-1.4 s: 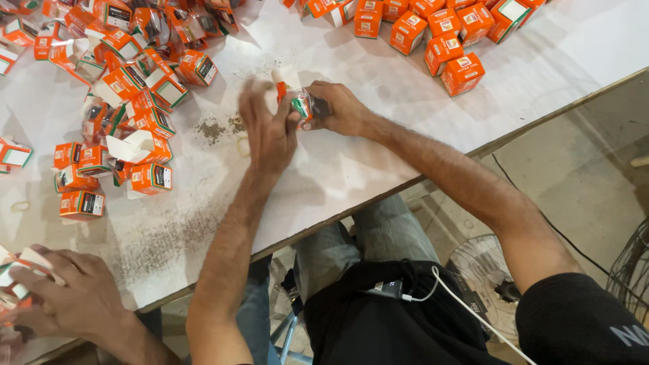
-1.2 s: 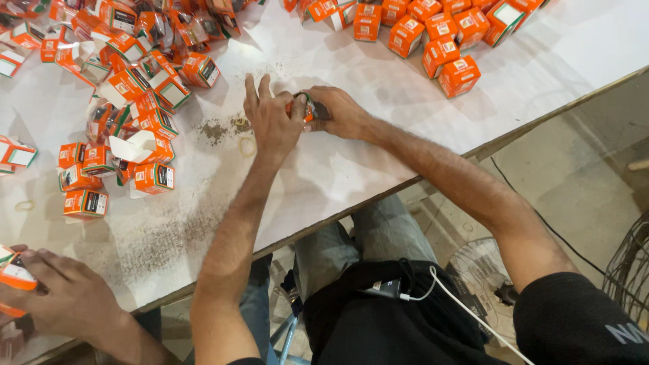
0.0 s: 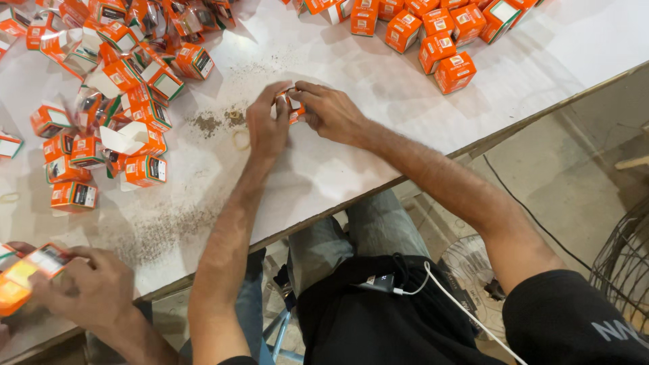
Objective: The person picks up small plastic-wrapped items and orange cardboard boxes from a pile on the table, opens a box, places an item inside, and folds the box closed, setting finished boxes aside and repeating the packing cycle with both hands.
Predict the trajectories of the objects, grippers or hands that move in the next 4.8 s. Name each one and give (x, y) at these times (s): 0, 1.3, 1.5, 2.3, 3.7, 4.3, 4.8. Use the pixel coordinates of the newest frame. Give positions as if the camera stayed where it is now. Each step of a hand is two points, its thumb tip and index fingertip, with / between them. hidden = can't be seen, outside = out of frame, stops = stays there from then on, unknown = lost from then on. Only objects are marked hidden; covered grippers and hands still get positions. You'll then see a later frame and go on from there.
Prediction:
orange cardboard box: (293, 106) (372, 39) stops
orange cardboard box: (194, 62) (303, 78) (300, 91) (306, 102) (292, 111) (297, 105) (295, 104)
plastic-wrapped item: hidden hidden hidden (282, 86) (289, 106) hidden hidden
left hand: (281, 97)/(282, 80) (291, 66)/(293, 57) (215, 21)/outside (283, 101)/(271, 80) (276, 92)/(283, 98) (294, 109)/(292, 101) (294, 119)/(297, 107)
right hand: (306, 120)/(293, 94) (306, 105)/(306, 57) (300, 110)/(301, 65) (302, 123)/(302, 89) (307, 122)/(295, 101) (298, 122)/(309, 90) (305, 119)/(303, 105)

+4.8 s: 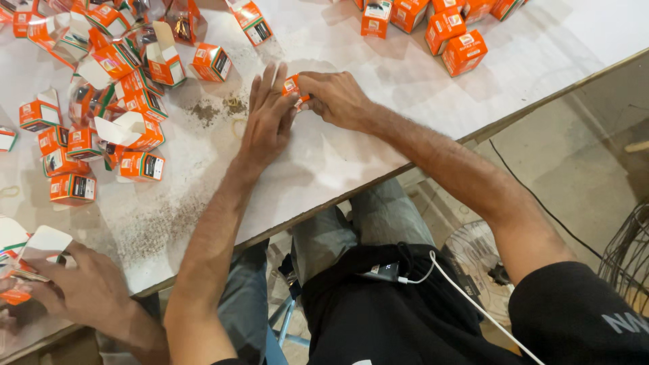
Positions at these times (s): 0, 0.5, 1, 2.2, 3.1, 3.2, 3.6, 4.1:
orange cardboard box: (253, 23) (264, 20) (304, 69) (305, 81) (300, 88) (302, 88) (298, 88) (298, 82)
plastic-wrapped item: (185, 20) (185, 20) (188, 18) (289, 66) (291, 80) (293, 80) hidden hidden
left hand: (295, 105)/(297, 93) (289, 11)/outside (206, 17)/(189, 10) (296, 63)/(270, 46) (294, 71)/(299, 63) (293, 75)/(297, 67) (284, 69)/(287, 71) (301, 91)/(297, 77)
right hand: (306, 105)/(303, 90) (311, 61)/(319, 28) (304, 89)/(303, 42) (302, 105)/(303, 73) (305, 106)/(301, 53) (305, 107)/(303, 58) (304, 102)/(297, 73) (302, 102)/(309, 60)

